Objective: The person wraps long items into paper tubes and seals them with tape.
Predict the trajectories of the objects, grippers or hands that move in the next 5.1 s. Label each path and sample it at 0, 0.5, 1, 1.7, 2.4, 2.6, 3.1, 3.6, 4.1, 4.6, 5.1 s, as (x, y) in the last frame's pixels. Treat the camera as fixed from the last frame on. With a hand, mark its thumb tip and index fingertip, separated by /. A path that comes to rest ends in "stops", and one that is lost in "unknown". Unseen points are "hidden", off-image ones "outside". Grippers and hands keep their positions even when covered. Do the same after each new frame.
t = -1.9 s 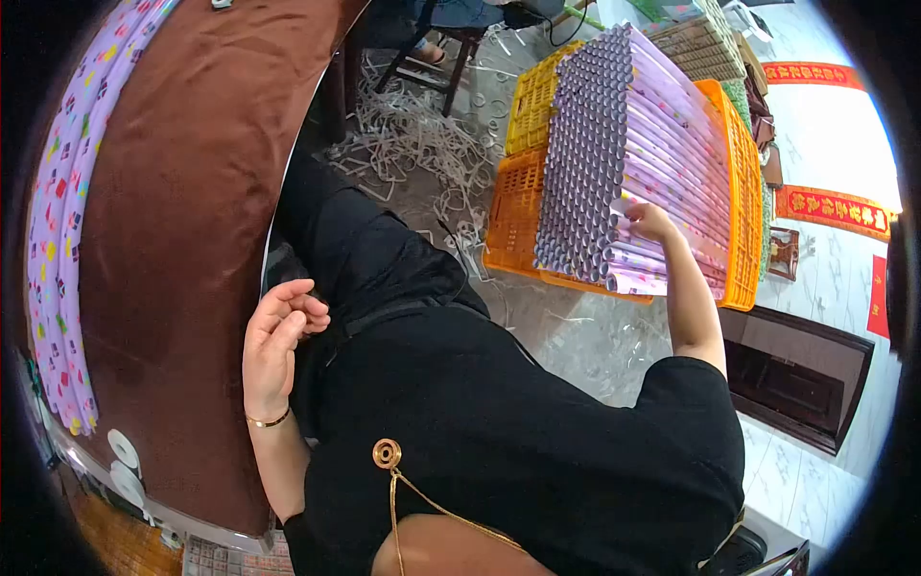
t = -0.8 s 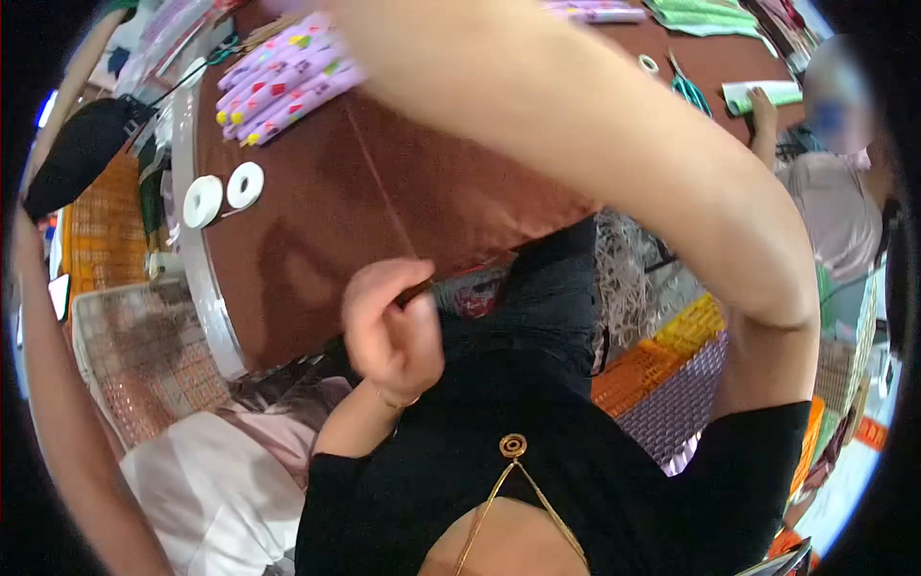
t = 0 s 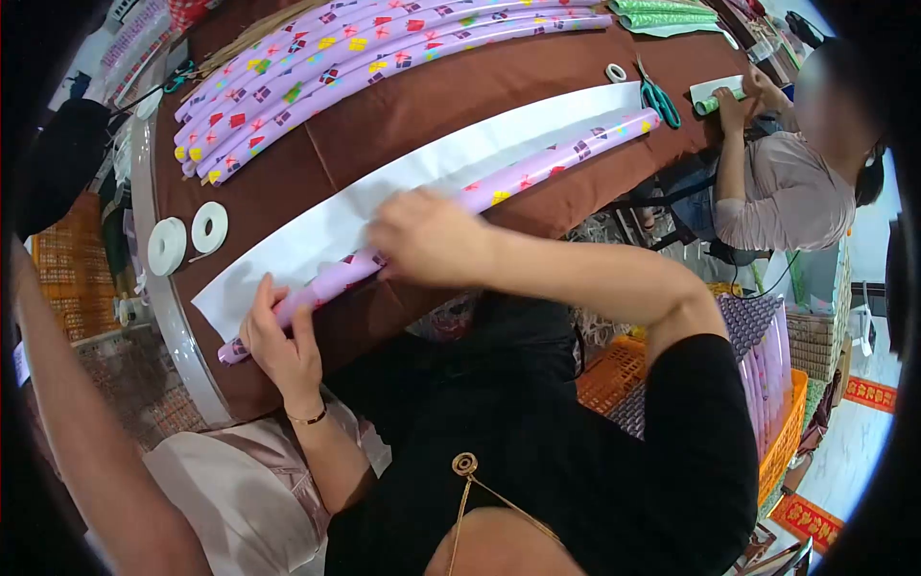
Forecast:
purple gift-print wrapping paper roll: (458, 209) (451, 246) (461, 239) (397, 273) (438, 259) (450, 220) (366, 282) (332, 300) (333, 294) (332, 297) (334, 281)
white double-sided tape roll: (210, 228) (210, 228) (210, 228) (210, 228) (211, 242) (230, 262) (246, 291) (258, 275) (256, 262) (257, 190) (206, 324)
teal-handled scissors: (656, 96) (637, 67) stops
left hand: (303, 302)/(267, 279) (353, 301)/(330, 280) (353, 305)/(327, 286) (359, 305)/(330, 288) (362, 307)/(333, 288) (356, 299)/(327, 282) (315, 320)/(276, 308) (256, 313)/(233, 303) (200, 307)/(202, 304) (254, 320)/(242, 315) (266, 325)/(253, 315)
right hand: (387, 270)/(380, 240) (622, 83)/(637, 73) (638, 75)/(652, 73) (470, 35)/(474, 23) (220, 255)/(228, 235) (246, 268)/(254, 254) (224, 276)/(238, 295) (236, 264)/(265, 286) (235, 287)/(260, 281) (240, 178)/(267, 196) (196, 346)/(212, 321)

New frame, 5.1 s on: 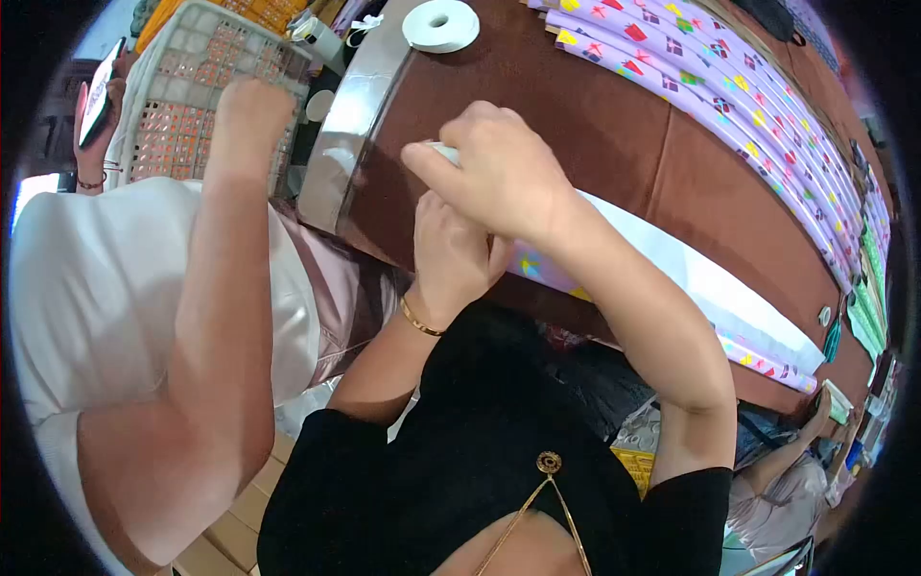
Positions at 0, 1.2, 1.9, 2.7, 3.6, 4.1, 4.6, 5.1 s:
purple gift-print wrapping paper roll: (640, 295) (626, 290) (636, 291) (620, 285) (605, 285) stops
white double-sided tape roll: (446, 154) (546, 163) (586, 126) (534, 139) (498, 135) stops
left hand: (508, 226)/(501, 202) (505, 213)/(489, 180) (509, 218)/(494, 175) (530, 231)/(495, 175) (524, 222)/(487, 178) stops
right hand: (420, 165)/(453, 157) (542, 179)/(567, 172) (599, 157)/(609, 143) (515, 147)/(538, 157) (503, 139)/(530, 151) (505, 139)/(536, 153) (501, 141)/(530, 152) (506, 145)/(536, 157)

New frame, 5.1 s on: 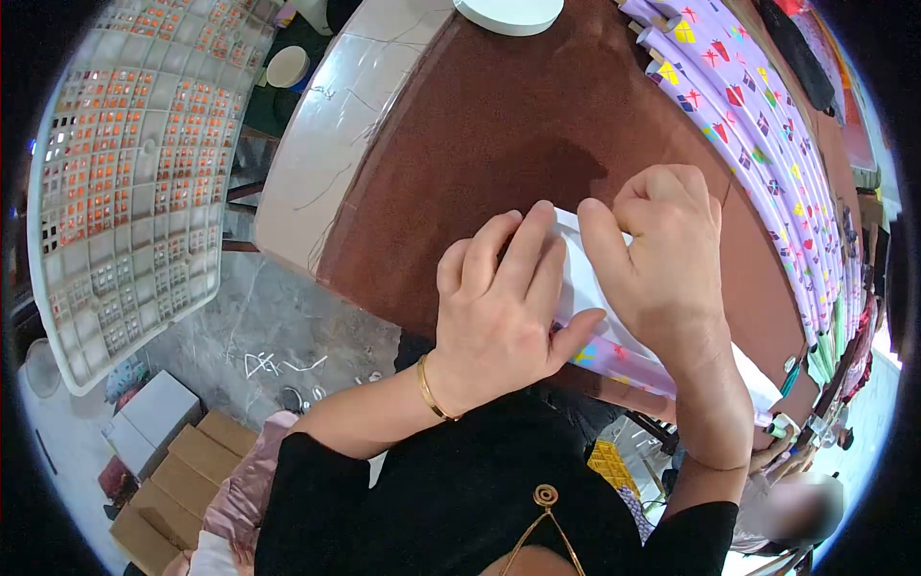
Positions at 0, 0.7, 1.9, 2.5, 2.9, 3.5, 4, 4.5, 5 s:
purple gift-print wrapping paper roll: (648, 373) (647, 372) (682, 371) (683, 370) (678, 371) (675, 372) (673, 372) (672, 373) (680, 375)
white double-sided tape roll: (626, 238) (626, 237) (732, 304) (728, 329) stops
left hand: (593, 310)/(551, 243) (591, 309)/(552, 241) (589, 308)/(564, 219) (592, 310)/(570, 224) (590, 311)/(566, 230) (581, 308)/(568, 229) (579, 306)/(567, 230) (577, 310)/(568, 234) (598, 323)/(615, 263)
right hand: (596, 211)/(617, 227) (596, 209)/(620, 227) (743, 302)/(747, 312) (720, 329)/(738, 332) (713, 328)/(734, 333) (704, 322)/(732, 326) (703, 321)/(732, 324) (703, 318)/(733, 320) (712, 321)/(740, 320)

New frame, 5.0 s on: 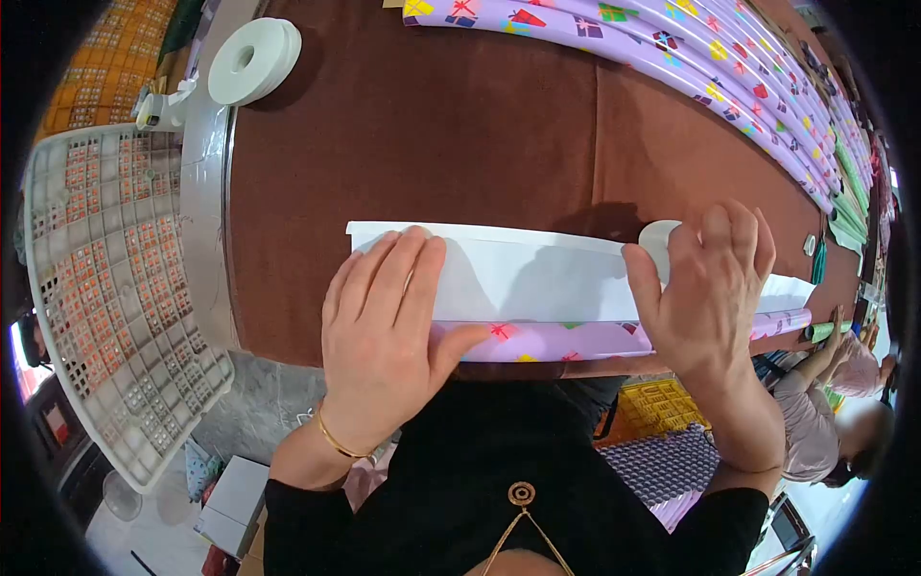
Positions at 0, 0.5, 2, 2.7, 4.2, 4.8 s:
purple gift-print wrapping paper roll: (590, 341) (594, 343) (570, 352) (672, 359) (582, 347) (593, 335)
white double-sided tape roll: (661, 248) (658, 252) (672, 259) (660, 254) (717, 251) (727, 261)
left hand: (452, 314)/(433, 249) (504, 337)/(480, 255) (328, 243)/(331, 236) (277, 235)/(260, 204) (454, 307)/(435, 242) (509, 337)/(503, 242)
right hand: (636, 251)/(684, 233) (647, 262)/(682, 244) (659, 269)/(688, 263) (634, 268)/(666, 261) (711, 237)/(713, 238) (739, 250)/(750, 253)

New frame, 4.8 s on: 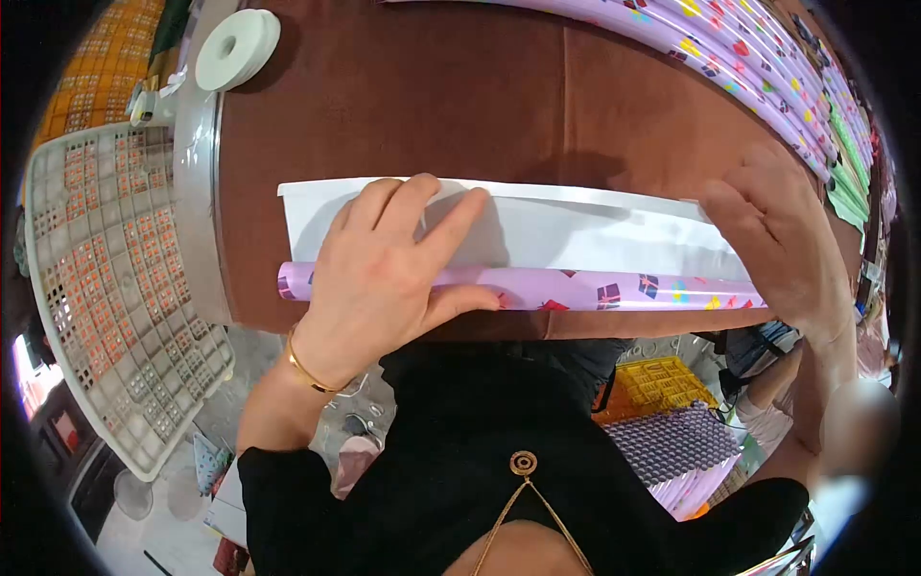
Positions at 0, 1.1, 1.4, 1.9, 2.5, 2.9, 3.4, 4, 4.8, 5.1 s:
purple gift-print wrapping paper roll: (568, 289) (574, 286) (576, 289) (583, 284) (586, 285) (582, 284) (594, 277) (585, 282) (585, 285) (560, 287)
white double-sided tape roll: (708, 213) (739, 240) (738, 240) (734, 237) (729, 233) (722, 228) (718, 224) (709, 225) (721, 225) (717, 223)
left hand: (484, 293)/(472, 199) (499, 298)/(492, 195) (557, 319)/(544, 210) (585, 315)/(569, 209) (592, 316)/(571, 213) (589, 311)/(564, 213) (597, 305)/(574, 210) (590, 314)/(571, 211) (597, 318)/(615, 227) (577, 324)/(602, 224)
right hand: (719, 201)/(733, 206) (730, 244)/(757, 237) (728, 245)/(754, 237) (722, 239)/(747, 232) (720, 238)/(744, 231) (706, 235)/(736, 226) (706, 223)/(734, 214) (696, 217)/(726, 209) (710, 236)/(742, 230) (705, 239)/(736, 228)

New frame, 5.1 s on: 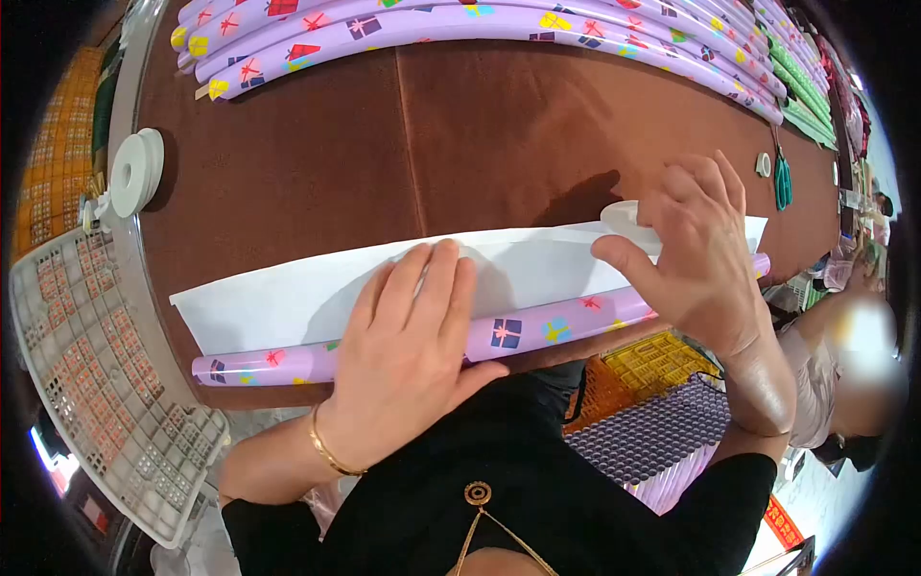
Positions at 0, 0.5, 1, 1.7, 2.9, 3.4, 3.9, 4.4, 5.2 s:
purple gift-print wrapping paper roll: (439, 343) (452, 341) (460, 341) (460, 341) (481, 340) (473, 340) (584, 307) (585, 305) (567, 316)
white double-sided tape roll: (626, 225) (705, 244) (721, 224) (704, 219) (679, 231) (708, 249) (765, 239) (751, 224) (740, 224)
left hand: (476, 373)/(468, 268) (522, 355)/(539, 265) (521, 360)/(542, 266) (523, 358)/(541, 263) (596, 358)/(583, 257) (625, 335)/(628, 245) (626, 331)/(627, 240) (623, 331)/(625, 239) (598, 340)/(624, 252)
right hand: (611, 249)/(655, 222) (689, 241)/(718, 227) (706, 231)/(733, 227) (686, 217)/(716, 216) (657, 235)/(693, 233) (686, 256)/(716, 243) (757, 242)/(777, 242) (740, 221)/(763, 222) (728, 218)/(751, 220)

